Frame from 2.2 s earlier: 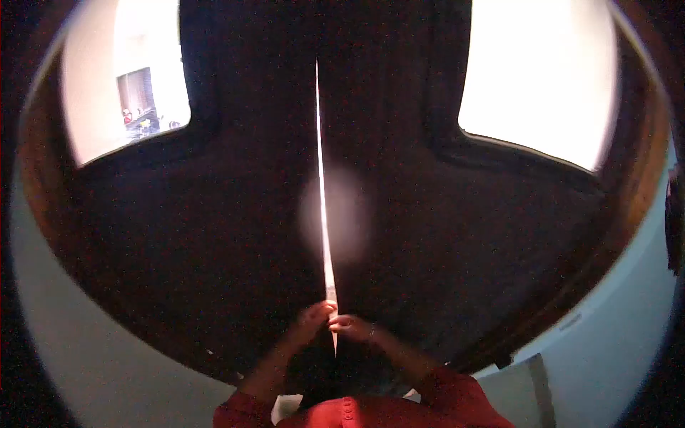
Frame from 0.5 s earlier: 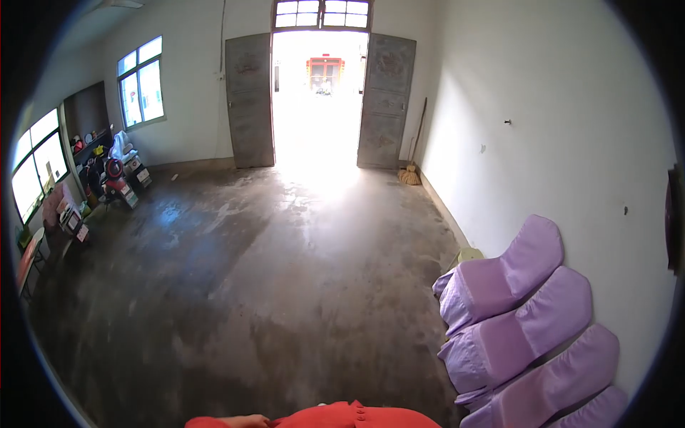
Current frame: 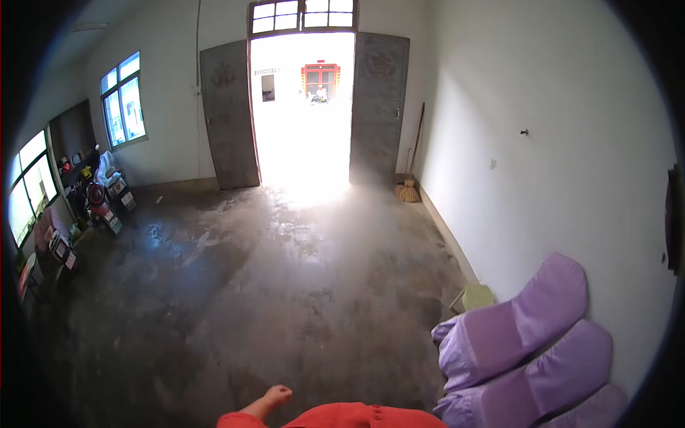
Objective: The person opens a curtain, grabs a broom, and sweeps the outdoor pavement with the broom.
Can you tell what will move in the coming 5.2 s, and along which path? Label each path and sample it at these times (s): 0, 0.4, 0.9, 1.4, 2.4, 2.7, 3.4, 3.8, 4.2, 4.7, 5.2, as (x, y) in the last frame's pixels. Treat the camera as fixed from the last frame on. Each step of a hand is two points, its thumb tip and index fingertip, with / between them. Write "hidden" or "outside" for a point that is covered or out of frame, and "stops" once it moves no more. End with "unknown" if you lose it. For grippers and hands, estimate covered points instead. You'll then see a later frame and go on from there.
straw broom with wooden handle: (413, 158) (413, 158) (413, 158) (413, 158) (413, 158) (413, 158) (413, 158) (413, 158) (423, 154) (424, 150) (414, 154)

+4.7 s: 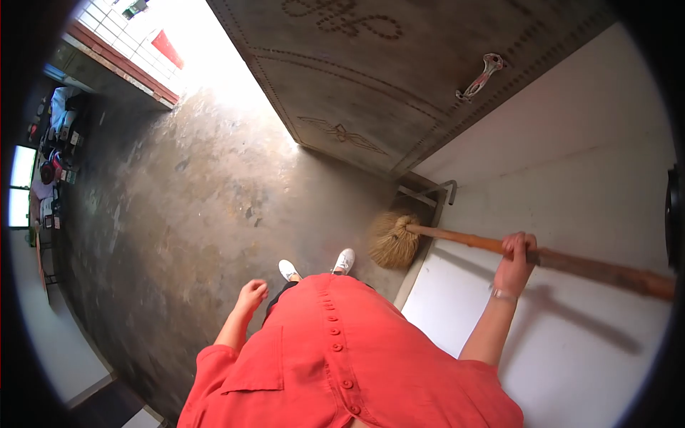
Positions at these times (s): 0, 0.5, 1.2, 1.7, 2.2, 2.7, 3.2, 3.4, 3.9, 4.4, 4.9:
straw broom with wooden handle: (471, 240) (412, 268) (270, 183) (238, 214) (261, 105) (220, 99) (198, 143) (212, 113) (224, 49) (196, 89) (204, 58)
left hand: (265, 284)/(266, 284) (409, 304)/(417, 292) (187, 177)/(181, 171) (182, 188)/(180, 180) (211, 77)/(211, 66) (174, 56)/(168, 58) (155, 99)/(155, 96) (159, 73)/(160, 68) (168, 20)/(165, 20) (157, 43)/(158, 40) (168, 23)/(166, 25)
right hand: (520, 234)/(519, 247) outside/(539, 401) (87, 173)/(100, 160) (104, 124)/(105, 125) (116, 86)/(116, 85) (110, 21)/(109, 23) (126, 46)/(124, 48) (122, 30)/(119, 31) outside (136, 6)/(133, 8) (135, 10)/(129, 13)

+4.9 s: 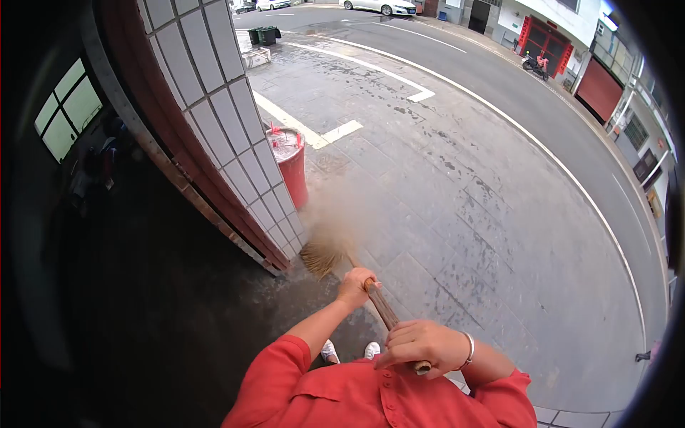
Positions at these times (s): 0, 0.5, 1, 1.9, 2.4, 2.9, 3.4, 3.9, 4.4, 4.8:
straw broom with wooden handle: (363, 278) (400, 311) (395, 260) (474, 239) (497, 331) (457, 222) (524, 297) (533, 309) (568, 333) (578, 301)
left hand: (380, 285)/(374, 281) (398, 317)/(401, 311) (395, 266)/(390, 262) (460, 281)/(463, 273) (460, 367)/(466, 363) (436, 247)/(437, 243) (494, 327)/(501, 328) (500, 323)/(503, 322) (546, 358)/(551, 358) (550, 327)/(554, 326)
right hand: (404, 373)/(380, 366) (482, 357)/(474, 358) (433, 330)/(416, 322) (573, 313)/(571, 307) (549, 364)/(546, 377) (500, 284)/(500, 285) (598, 403)/(590, 404) (554, 365)/(551, 368) unknown

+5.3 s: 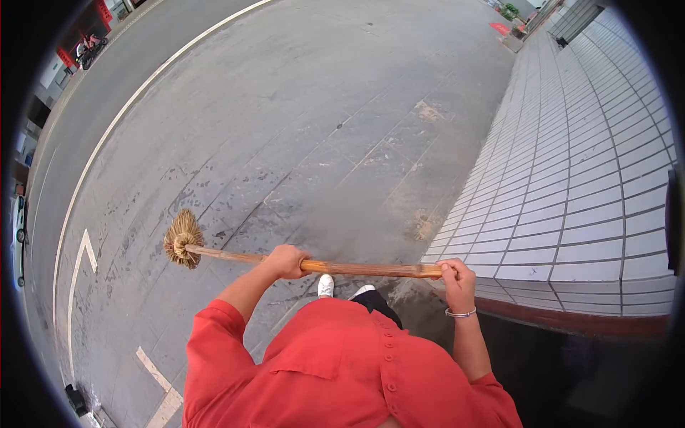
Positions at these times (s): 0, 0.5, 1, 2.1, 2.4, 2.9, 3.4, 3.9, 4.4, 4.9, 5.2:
straw broom with wooden handle: (287, 262) (480, 231) (440, 157) (214, 197) (200, 229) (131, 246) (133, 315) (108, 363) (121, 390) (128, 405) (114, 415)
left hand: (308, 272)/(304, 262) (486, 269)/(486, 257) (455, 189)/(451, 182) (257, 158)/(255, 155) (232, 217)/(231, 213) (155, 229)/(148, 231) (152, 286)/(149, 288) (122, 339)/(123, 345) (138, 368)/(136, 371) (144, 387)/(141, 390) (119, 393)/(117, 396)
right hand: (444, 264)/(439, 265) (624, 352)/(620, 344) (562, 169)/(560, 172) (313, 67)/(328, 66) (246, 145)/(259, 142) (114, 128)/(113, 126) (64, 268)/(65, 279) (94, 358)/(96, 368) (68, 356)/(70, 362) (82, 384)/(84, 391) unknown

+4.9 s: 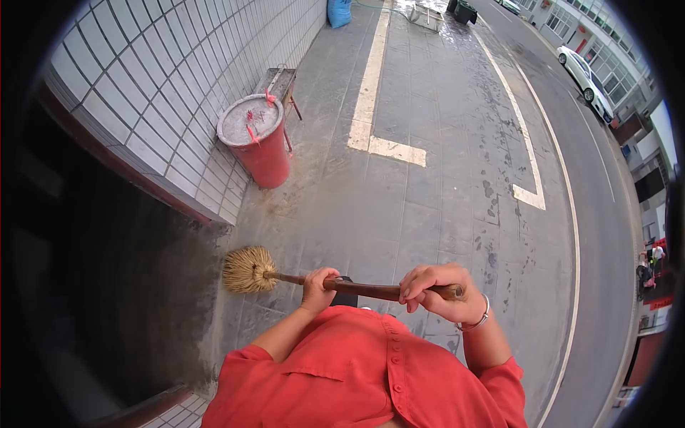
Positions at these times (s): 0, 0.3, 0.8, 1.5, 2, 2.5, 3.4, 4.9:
straw broom with wooden handle: (321, 282) (356, 188) (375, 91) (415, 121) (454, 222) (438, 296) (473, 242) (543, 324)
left hand: (334, 281)/(336, 275) (379, 212)/(380, 204) (401, 127)/(394, 121) (424, 161)/(429, 153) (446, 263)/(456, 258) (387, 331)/(397, 330) (440, 273)/(448, 272) (496, 335)/(498, 338)
right hand: (426, 295)/(410, 298) (460, 193)/(446, 182) (396, 108)/(384, 94) (427, 114)/(419, 99) (533, 394)/(539, 380) (488, 357)/(482, 364) outside/(504, 426) (584, 317)/(585, 319)

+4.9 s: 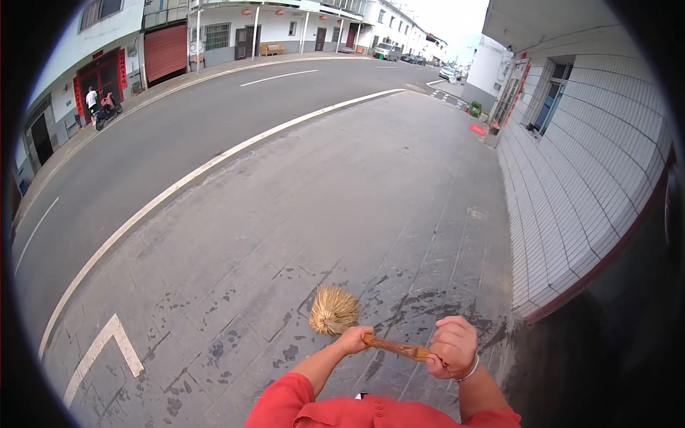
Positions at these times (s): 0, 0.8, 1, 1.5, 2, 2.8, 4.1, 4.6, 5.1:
straw broom with wooden handle: (362, 338) (233, 359) (261, 317) (261, 247) (210, 260) (157, 259) (192, 202) (213, 154) (166, 169)
left hand: (375, 345)/(370, 339) (267, 356)/(260, 352) (301, 317)/(293, 312) (294, 266)/(288, 263) (238, 260)/(234, 261) (182, 274)/(179, 272) (206, 226)/(205, 225) (228, 153)/(225, 152) (185, 177)/(183, 177)
right hand: (430, 352)/(436, 351) (358, 284)/(357, 291) (406, 251)/(399, 258) (309, 179)/(311, 182) (294, 179)/(294, 185) (187, 196)/(189, 198) (230, 161)/(231, 163) (270, 93)/(267, 97) (183, 121)/(185, 123)

